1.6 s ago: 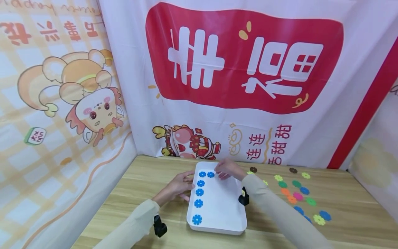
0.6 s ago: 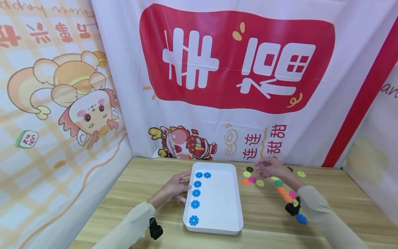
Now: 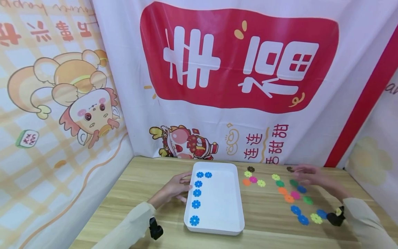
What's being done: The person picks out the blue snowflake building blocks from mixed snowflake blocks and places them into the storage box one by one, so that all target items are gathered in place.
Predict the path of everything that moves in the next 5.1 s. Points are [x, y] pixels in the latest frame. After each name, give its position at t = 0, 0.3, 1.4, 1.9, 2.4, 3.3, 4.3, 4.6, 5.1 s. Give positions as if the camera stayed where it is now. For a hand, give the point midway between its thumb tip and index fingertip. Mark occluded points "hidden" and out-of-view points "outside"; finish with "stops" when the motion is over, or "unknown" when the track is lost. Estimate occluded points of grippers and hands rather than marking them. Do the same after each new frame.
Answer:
blue snowflake block: [302, 189] [302, 189] [303, 188] [299, 183] [283, 179] [238, 177] [210, 184] stops
right hand: [290, 173] [303, 182] [300, 188] [297, 179] [283, 176] [236, 174] [209, 180] stops

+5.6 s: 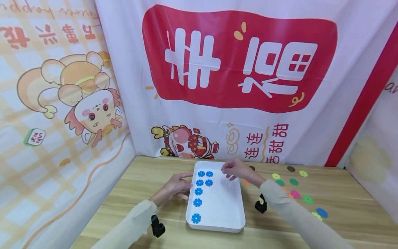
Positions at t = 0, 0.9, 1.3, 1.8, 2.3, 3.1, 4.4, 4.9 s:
blue snowflake block: [296, 208] [296, 208] [296, 208] [296, 208] [294, 206] [294, 205] [253, 184] [230, 181]
right hand: [219, 171] [257, 172] [276, 187] [291, 204] [290, 204] [291, 202] [252, 181] [229, 178]

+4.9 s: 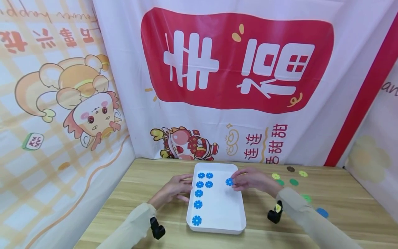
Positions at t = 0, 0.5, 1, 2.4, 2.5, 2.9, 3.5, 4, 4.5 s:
blue snowflake block: [229, 182] [213, 190] [209, 192] stops
blue snowflake block: [301, 216] [301, 216] [301, 216] [301, 216] [301, 216] [301, 216] [301, 216] [297, 212] [294, 210]
right hand: [229, 179] [213, 187] [209, 189] [244, 184] [252, 186] [285, 197] [293, 212] [292, 211] [286, 208]

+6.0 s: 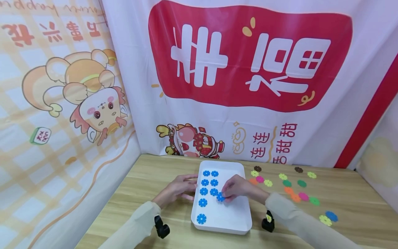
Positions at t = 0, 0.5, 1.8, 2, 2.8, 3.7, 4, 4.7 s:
blue snowflake block: [220, 197] [214, 202] stops
blue snowflake block: [331, 216] [331, 216] [331, 216] [331, 216] [331, 216] [334, 216] [335, 216] [307, 194]
right hand: [219, 193] [212, 198] [264, 186] [278, 188] unknown

